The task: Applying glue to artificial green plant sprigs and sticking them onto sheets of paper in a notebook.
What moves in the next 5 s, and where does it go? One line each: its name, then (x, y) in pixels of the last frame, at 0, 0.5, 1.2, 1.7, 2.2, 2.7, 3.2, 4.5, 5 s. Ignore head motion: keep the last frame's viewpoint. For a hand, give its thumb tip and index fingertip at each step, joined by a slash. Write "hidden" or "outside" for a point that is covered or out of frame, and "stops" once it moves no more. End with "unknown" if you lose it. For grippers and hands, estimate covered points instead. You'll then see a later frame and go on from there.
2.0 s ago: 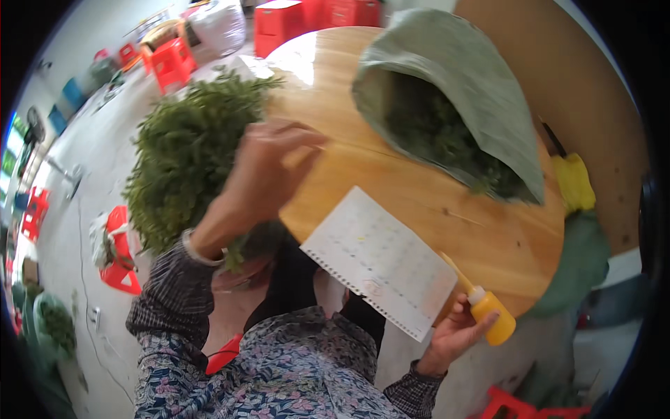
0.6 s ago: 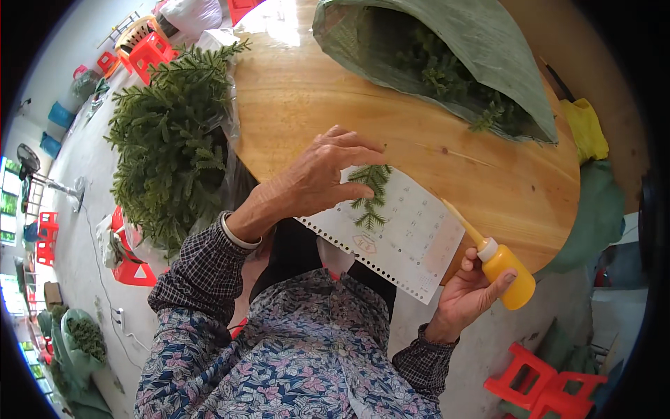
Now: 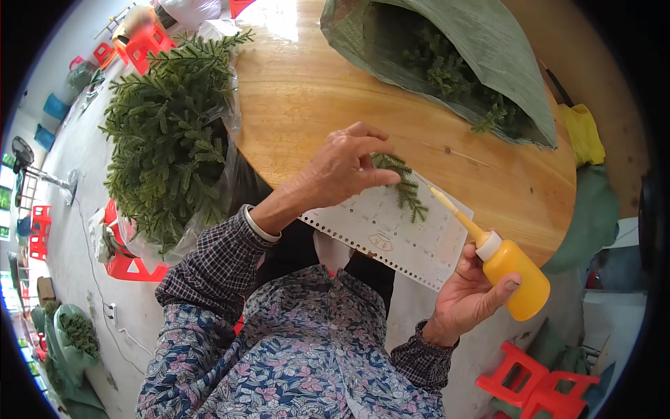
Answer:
yellow glue squeeze bottle: (513, 275) (489, 253) (465, 229) (467, 229) (467, 234) (468, 225) (473, 235) (480, 266) (477, 275)
right hand: (520, 280)/(510, 241) (476, 236)/(490, 214) (433, 214)/(470, 199) (437, 211)/(471, 197) (440, 218)/(472, 202) (440, 210)/(472, 196) (449, 218)/(475, 201) (458, 249)/(485, 233) unknown

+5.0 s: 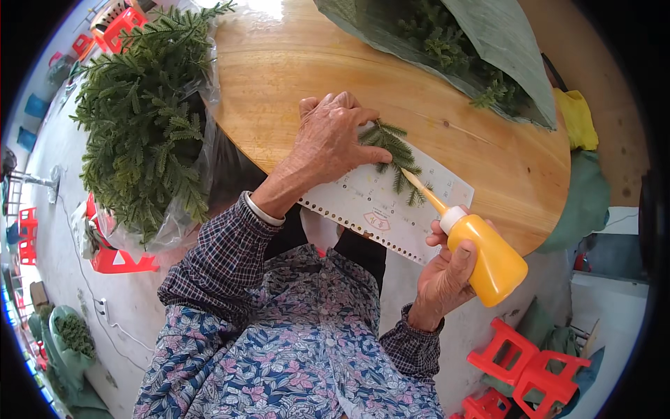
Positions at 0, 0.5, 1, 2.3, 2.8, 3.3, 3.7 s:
yellow glue squeeze bottle: (481, 259) (478, 270) (482, 274) (501, 274) (494, 262) (495, 269) hidden

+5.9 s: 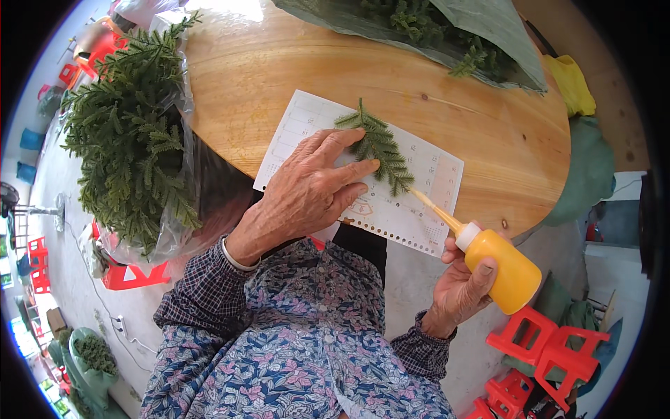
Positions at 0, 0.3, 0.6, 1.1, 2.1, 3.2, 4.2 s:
yellow glue squeeze bottle: (499, 268) (506, 270) (514, 240) (504, 197) (513, 211) (512, 227) (514, 223)
green artificial fir sprig: (379, 147) (380, 146) (385, 134) outside hidden hidden hidden
green artificial fir sprig: hidden hidden hidden hidden hidden (412, 66) (373, 106)
left hand: (357, 189)/(372, 169) (358, 186)/(374, 169) (361, 152)/(371, 143) (181, 16)/(190, 11) (60, 164)/(60, 161) (399, 38)/(401, 47) (332, 94)/(324, 88)
right hand: (491, 259)/(501, 234) (504, 266)/(504, 239) (520, 234)/(503, 209) (514, 202)/(493, 186) (518, 205)/(501, 186) (508, 216)/(512, 204) (516, 211)/(507, 195)

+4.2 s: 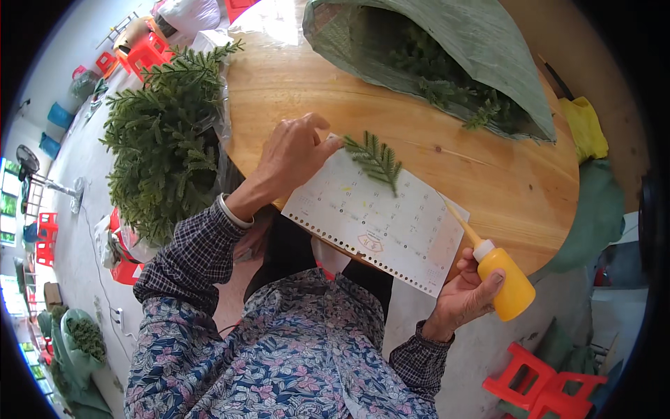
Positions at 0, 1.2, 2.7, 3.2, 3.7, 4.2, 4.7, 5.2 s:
yellow glue squeeze bottle: (504, 281) (507, 287) (523, 265) (507, 246) (484, 228) (484, 228) (490, 234) (489, 234)
green artificial fir sprig: (375, 160) (390, 190) (397, 193) (399, 192) stops
left hand: (337, 148)/(330, 140) (372, 203)/(373, 197) (370, 204)/(383, 166) (369, 208)/(373, 176) (368, 208)/(372, 183) stops
right hand: (505, 270)/(500, 252) (510, 278)/(505, 259) (523, 273)/(523, 227) (491, 233)/(504, 204) (459, 216)/(482, 193) (459, 216)/(481, 194) (469, 222)/(488, 201) (468, 220)/(486, 199)

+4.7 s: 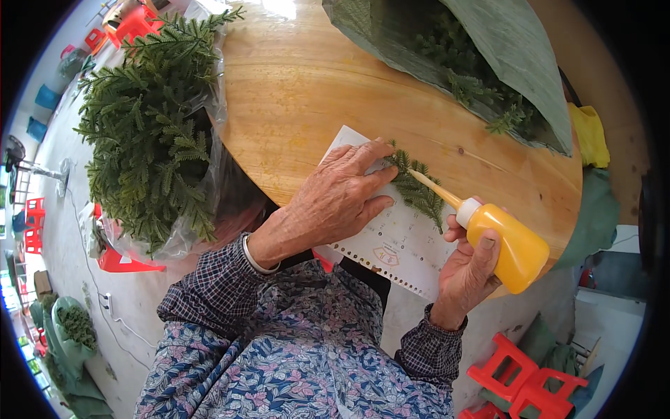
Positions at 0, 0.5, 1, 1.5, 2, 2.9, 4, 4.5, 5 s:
yellow glue squeeze bottle: (505, 245) (504, 245) (508, 252) (509, 260) (510, 269) (510, 283) (509, 297) (508, 302) (506, 307)
right hand: (487, 232)/(504, 210) (487, 230)/(504, 208) (492, 241)/(509, 217) (495, 248)/(510, 224) (498, 258)/(511, 235) (501, 274)/(514, 249) (504, 290)/(512, 266) (506, 295)/(511, 271) (503, 299)/(509, 275)

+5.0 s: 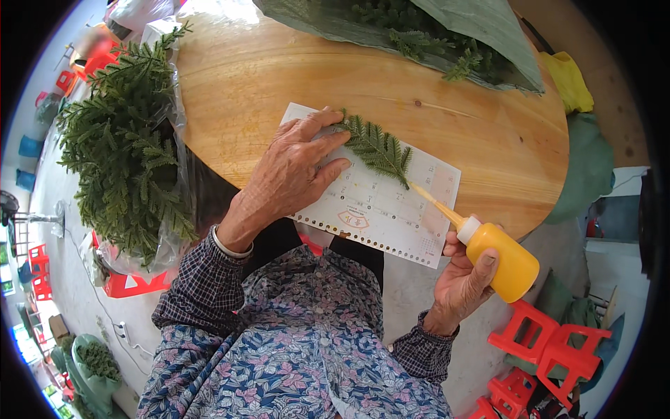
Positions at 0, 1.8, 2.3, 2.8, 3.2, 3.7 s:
yellow glue squeeze bottle: (499, 260) (506, 296) (494, 282) (495, 286) (507, 281) (498, 219)
green artificial fir sprig: (376, 148) hidden (376, 149) (377, 149) (368, 138) (359, 137)
right hand: (493, 251)/(498, 226) (503, 293)/(513, 256) (486, 276)/(503, 244) (486, 279)/(503, 249) (505, 276)/(502, 245) (510, 223)/(502, 203)

